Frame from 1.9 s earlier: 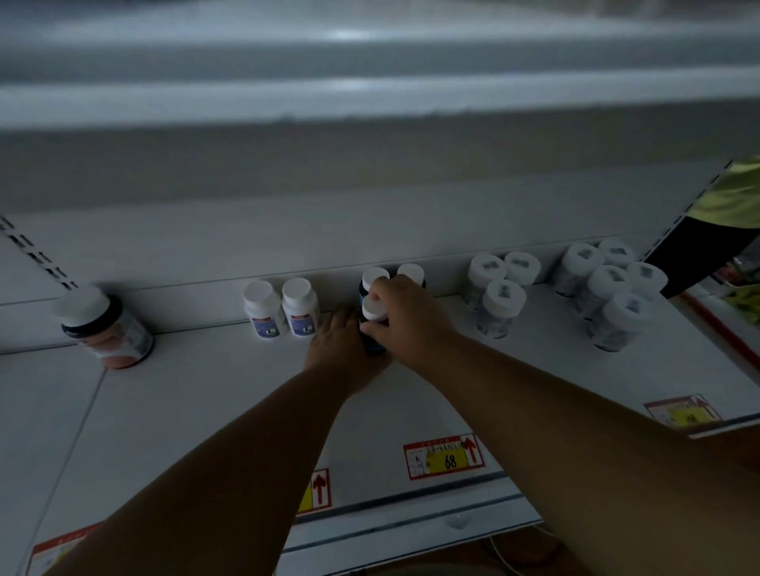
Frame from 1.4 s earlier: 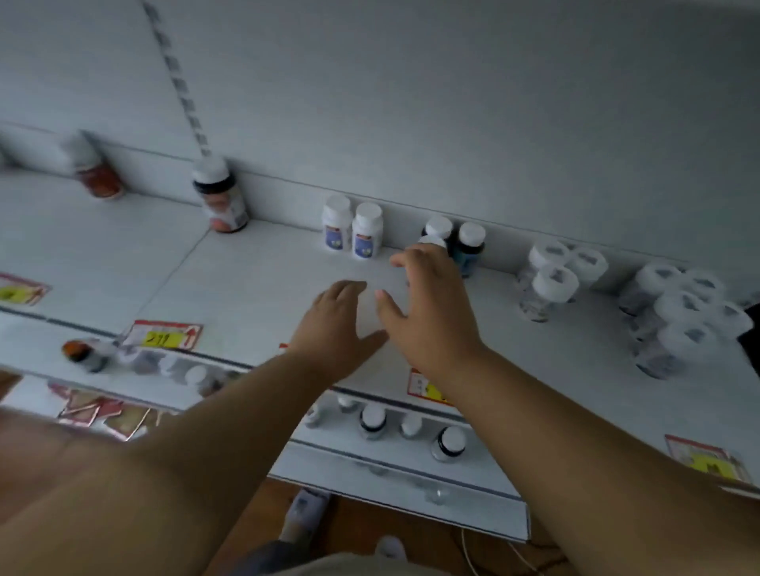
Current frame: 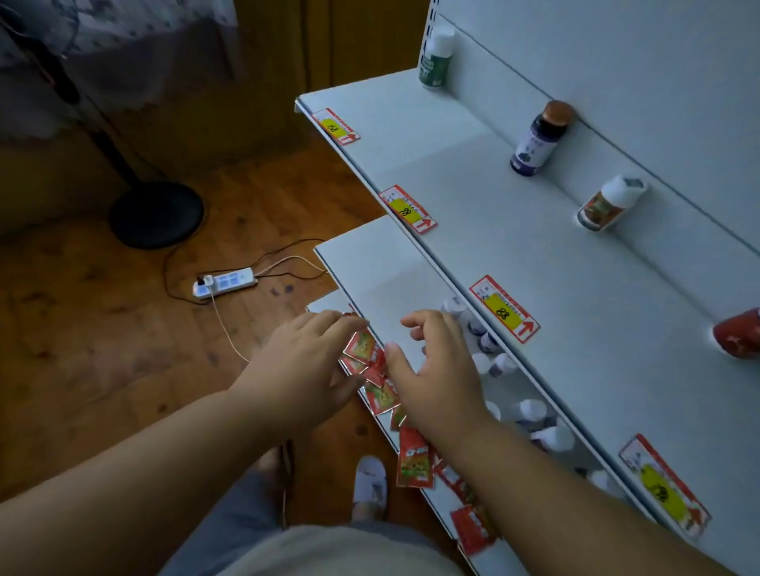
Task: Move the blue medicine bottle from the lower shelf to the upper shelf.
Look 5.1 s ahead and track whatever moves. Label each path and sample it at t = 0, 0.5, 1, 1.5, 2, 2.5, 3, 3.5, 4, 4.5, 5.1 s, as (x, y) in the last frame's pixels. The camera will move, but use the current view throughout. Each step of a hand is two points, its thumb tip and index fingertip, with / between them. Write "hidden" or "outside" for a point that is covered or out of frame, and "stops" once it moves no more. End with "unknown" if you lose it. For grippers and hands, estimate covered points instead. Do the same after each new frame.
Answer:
white medicine bottle with gold-trimmed label: (452, 309) (452, 309) (452, 309) (440, 304) (332, 295) (385, 282) outside hidden hidden hidden hidden
left hand: (371, 365)/(374, 305) (340, 307)/(355, 275) (393, 321)/(397, 299) (404, 318)/(406, 297) (270, 266)/(295, 262) (227, 226)/(314, 211) outside unknown
right hand: (385, 338)/(397, 316) (359, 303)/(379, 294) (434, 306)/(452, 296) (439, 298)/(449, 295) (334, 247)/(322, 270) (386, 205)/(385, 212) unknown

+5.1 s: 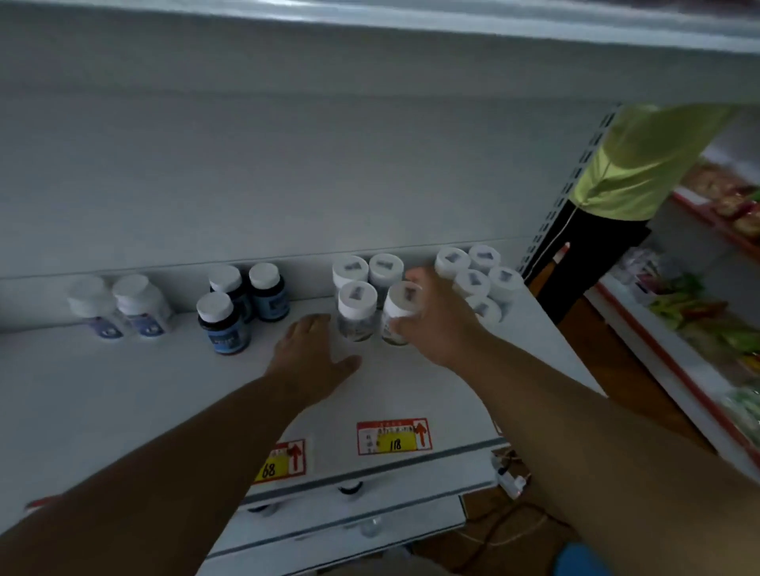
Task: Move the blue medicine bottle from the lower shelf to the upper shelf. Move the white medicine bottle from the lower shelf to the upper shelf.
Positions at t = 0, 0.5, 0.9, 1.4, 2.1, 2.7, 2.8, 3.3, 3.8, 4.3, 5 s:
white medicine bottle with gold-trimmed label: (400, 312) (388, 305) (385, 314) (385, 314) hidden hidden hidden hidden hidden hidden hidden
left hand: (359, 352)/(326, 308) (372, 347)/(326, 295) (356, 364)/(311, 312) outside outside outside outside outside outside unknown
right hand: (390, 322)/(404, 280) (387, 320)/(392, 290) (365, 332)/(375, 288) outside unknown

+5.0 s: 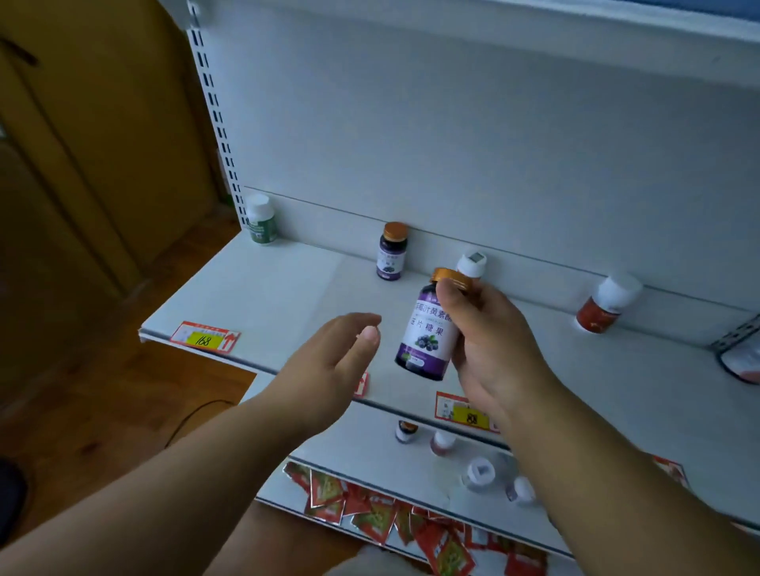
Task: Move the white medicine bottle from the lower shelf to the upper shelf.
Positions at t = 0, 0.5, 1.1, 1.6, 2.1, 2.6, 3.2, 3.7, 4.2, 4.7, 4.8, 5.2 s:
purple medicine bottle with orange cap: (432, 325) (419, 272) (409, 259) (403, 257) stops
purple medicine bottle with orange cap: (406, 431) (406, 431) (406, 431) (406, 431) (406, 431) (406, 431) (406, 431) (407, 426) (371, 461) outside outside outside
left hand: (374, 322)/(382, 316) (377, 304)/(364, 271) (382, 291)/(371, 250) (375, 292)/(357, 255) (333, 349)/(330, 310) (264, 486)/(278, 434) (368, 476)/(367, 446) (382, 463)/(376, 428) (366, 499)/(361, 446) outside outside unknown
right hand: (433, 285)/(435, 284) (416, 257)/(429, 249) (409, 249)/(417, 237) (397, 252)/(419, 238) (370, 308)/(397, 278) (287, 480)/(313, 452) (391, 475)/(408, 465) (398, 424)/(416, 417) (366, 452)/(378, 450) outside outside unknown

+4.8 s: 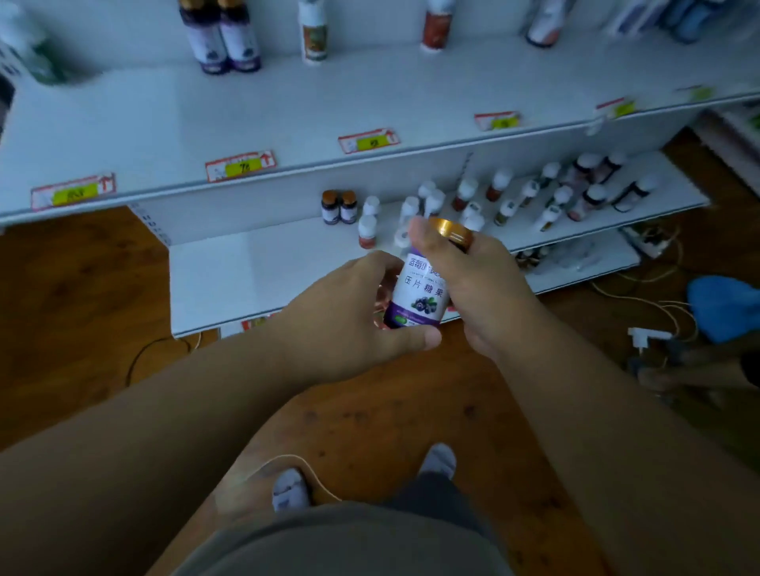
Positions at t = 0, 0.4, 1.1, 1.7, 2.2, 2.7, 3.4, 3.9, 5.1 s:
purple medicine bottle with orange cap: (424, 277) outside outside (323, 24) (210, 35) (196, 45) (205, 48) stops
left hand: (447, 333)/(417, 266) outside/(707, 219) outside/(700, 57) outside/(294, 52) (218, 76)/(174, 47) (224, 85)/(187, 53) (203, 76)/(182, 45) (355, 238)/(335, 201) (350, 250)/(344, 244)
right hand: (398, 227)/(406, 261) outside/(756, 150) outside outside (184, 7)/(198, 5) (175, 19)/outside (211, 40)/(208, 2) (362, 237)/(356, 211) (354, 239)/(366, 229)

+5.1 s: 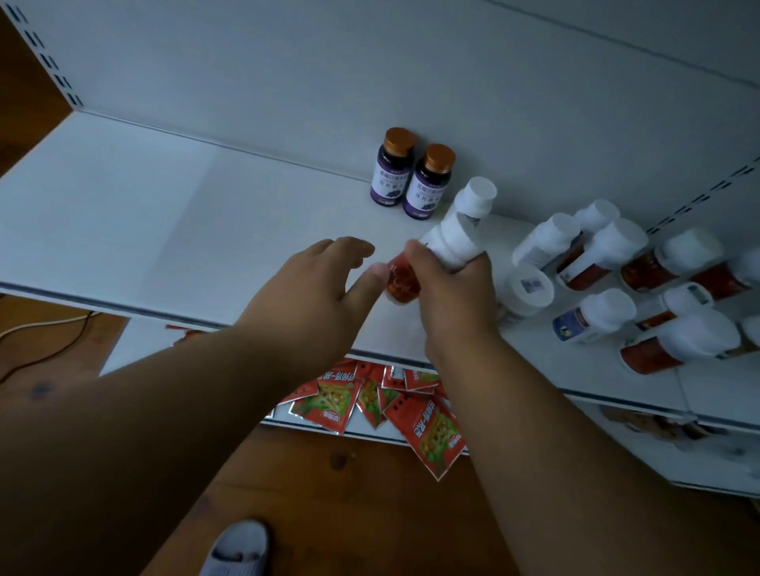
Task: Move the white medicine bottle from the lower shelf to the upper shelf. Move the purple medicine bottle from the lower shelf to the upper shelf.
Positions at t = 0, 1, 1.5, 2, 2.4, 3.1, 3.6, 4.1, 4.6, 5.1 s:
white bottle with red label: (430, 260) hidden hidden hidden outside outside stops
purple medicine bottle with orange cap: (392, 167) (392, 167) (392, 167) (392, 167) (392, 167) (392, 167) (392, 167) (392, 167) (392, 167) (354, 180)

